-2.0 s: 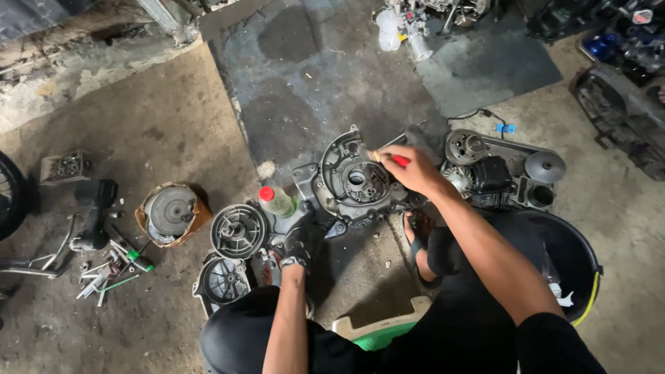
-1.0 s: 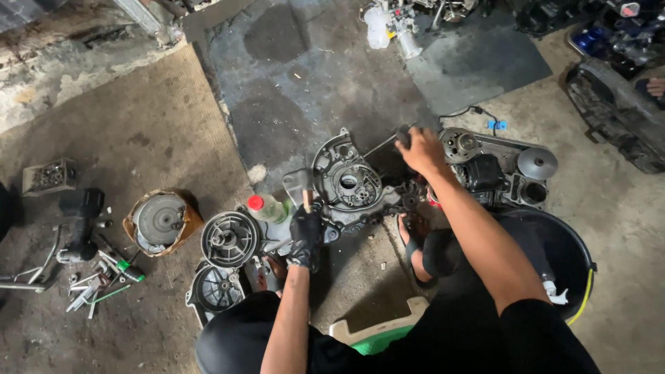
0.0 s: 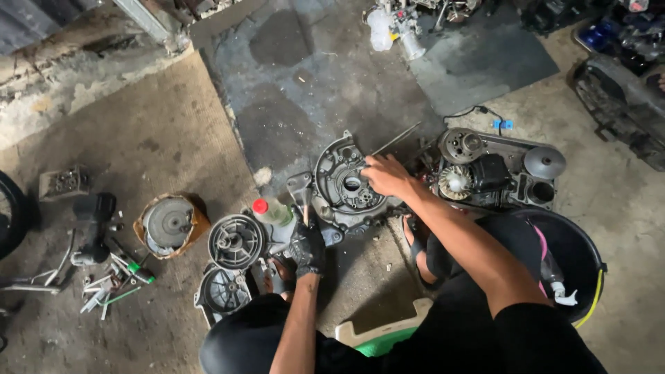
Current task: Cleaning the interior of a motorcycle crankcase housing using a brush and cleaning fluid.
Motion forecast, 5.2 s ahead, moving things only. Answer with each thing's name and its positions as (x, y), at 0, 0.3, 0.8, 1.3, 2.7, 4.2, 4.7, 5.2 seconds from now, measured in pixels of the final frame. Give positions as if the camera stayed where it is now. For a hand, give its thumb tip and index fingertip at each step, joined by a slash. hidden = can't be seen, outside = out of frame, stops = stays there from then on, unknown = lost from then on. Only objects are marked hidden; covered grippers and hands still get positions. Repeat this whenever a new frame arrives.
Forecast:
dark gray rag with yellow trim: (376, 176) (372, 179) (373, 179) (366, 173) (358, 176) (378, 171) (367, 175) (378, 172)
right hand: (369, 179)/(365, 177) (367, 189)/(361, 186) (367, 186)/(364, 180) (356, 176)/(356, 172) (348, 176)/(351, 175) (364, 173)/(364, 168) (353, 175)/(351, 171) (367, 173)/(372, 166)

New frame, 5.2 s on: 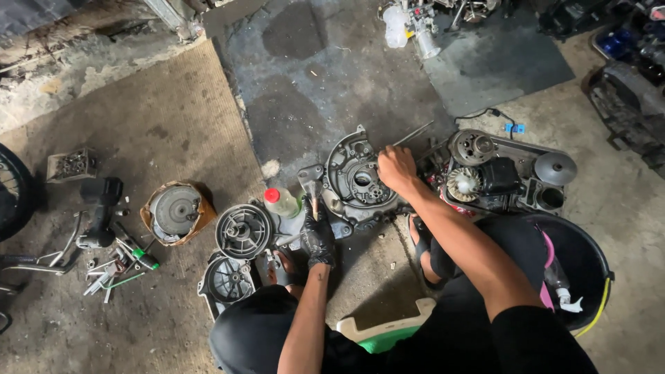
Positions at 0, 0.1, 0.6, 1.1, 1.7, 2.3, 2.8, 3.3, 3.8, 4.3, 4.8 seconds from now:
paintbrush with red-tipped wooden handle: (315, 206) (316, 206) (317, 206) (316, 202) (317, 205) (323, 199) (329, 194) (328, 196) (329, 197) (322, 196) (313, 194)
dark gray rag with yellow trim: (391, 169) (393, 171) (386, 169) (397, 167) (406, 165) (388, 182) (362, 199) (363, 207) (370, 215) (356, 199) (359, 199)
left hand: (320, 196)/(308, 191) (320, 196)/(308, 189) (321, 196)/(308, 190) (322, 197)/(311, 191) (322, 201)/(310, 194) (337, 193)/(324, 188) (341, 193)/(339, 193) (340, 190)/(337, 200) (345, 186)/(342, 186) (336, 188)/(334, 184) (336, 176)/(335, 180)
right hand: (379, 170)/(384, 163) (382, 172)/(389, 163) (375, 166)/(375, 161) (382, 171)/(379, 162) (393, 158)/(390, 148) (379, 182)/(373, 174) (366, 188)/(356, 178) (378, 186)/(363, 179) (356, 207)/(356, 189) (353, 208)/(355, 197) (350, 205)/(352, 193)

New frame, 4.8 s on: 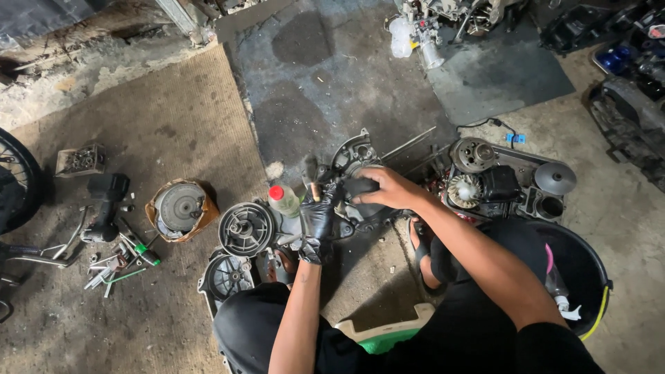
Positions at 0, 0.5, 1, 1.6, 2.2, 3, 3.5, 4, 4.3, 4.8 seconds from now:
paintbrush with red-tipped wooden handle: (316, 190) (322, 189) (315, 205) (317, 214) stops
dark gray rag with yellow trim: (361, 196) (368, 201) (407, 176) (389, 174) (387, 173) (388, 172) (386, 175) stops
left hand: (339, 173)/(338, 177) (339, 185)/(337, 187) (329, 203)/(317, 203) (328, 212)/(319, 214) (330, 211)/(321, 218) stops
right hand: (352, 201)/(354, 190) (353, 199)/(352, 191) (396, 172)/(392, 167) (379, 169)/(376, 162) stops

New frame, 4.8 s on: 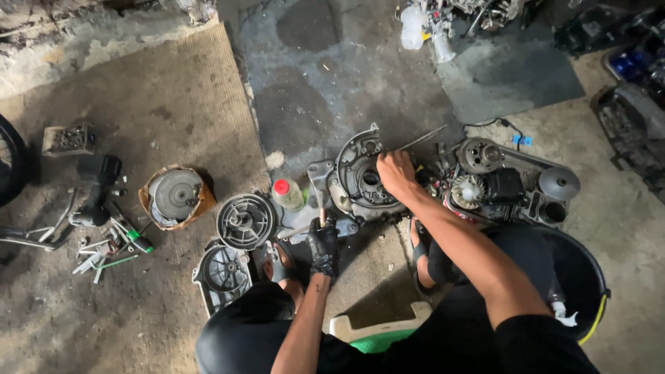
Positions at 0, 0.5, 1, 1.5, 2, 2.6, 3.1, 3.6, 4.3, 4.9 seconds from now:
dark gray rag with yellow trim: (392, 176) (397, 178) (408, 178) (399, 180) (415, 180) (406, 170) (388, 156) (391, 156) (387, 159) (397, 160)
right hand: (384, 166)/(385, 161) (388, 170)/(393, 162) (395, 170)/(393, 167) (388, 177)/(383, 171) (405, 172)/(398, 169) (392, 159)/(388, 156) (371, 145)/(368, 138) (378, 146)/(372, 140) (377, 151)/(375, 147) (393, 148)/(378, 141)

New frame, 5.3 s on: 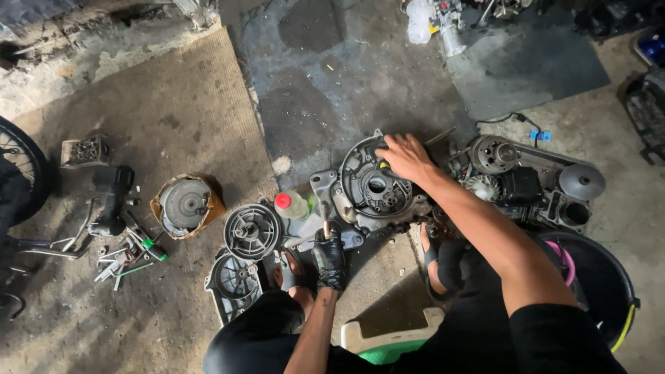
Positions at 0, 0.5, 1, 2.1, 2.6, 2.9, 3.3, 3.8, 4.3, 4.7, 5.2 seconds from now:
dark gray rag with yellow trim: (396, 163) (395, 164) (390, 165) (383, 168) (370, 175) stops
right hand: (389, 160)/(379, 157) (386, 155)/(372, 154) (381, 158)/(374, 159) (377, 155)/(369, 161) (368, 166)/(356, 160) (370, 169)/(359, 165) (368, 166)/(356, 163) (368, 167)/(357, 161) (369, 165)/(365, 154) (366, 168)/(357, 160) (363, 164)/(360, 160)

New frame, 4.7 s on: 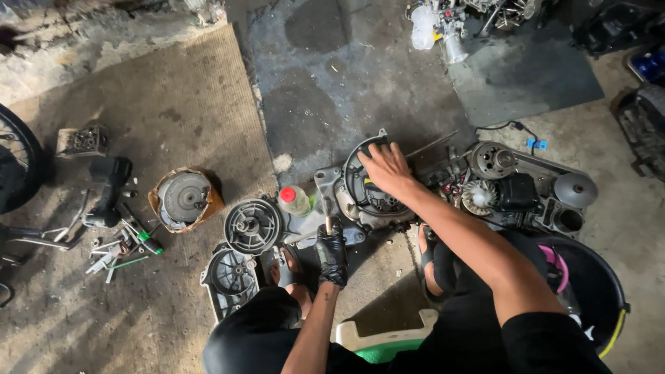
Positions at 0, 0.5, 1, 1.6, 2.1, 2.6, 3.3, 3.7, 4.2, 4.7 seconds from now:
dark gray rag with yellow trim: (378, 178) (377, 177) (380, 176) (371, 174) (371, 183) (377, 176) (387, 190) (375, 192) (386, 190) (421, 175)
right hand: (371, 166)/(363, 158) (368, 163)/(365, 159) (373, 158)/(371, 150) (368, 156)/(364, 146) (367, 170)/(354, 164) (373, 163)/(365, 152) (378, 177)/(370, 177) (367, 181)/(361, 180) (376, 179)/(371, 178) (411, 170)/(408, 156)

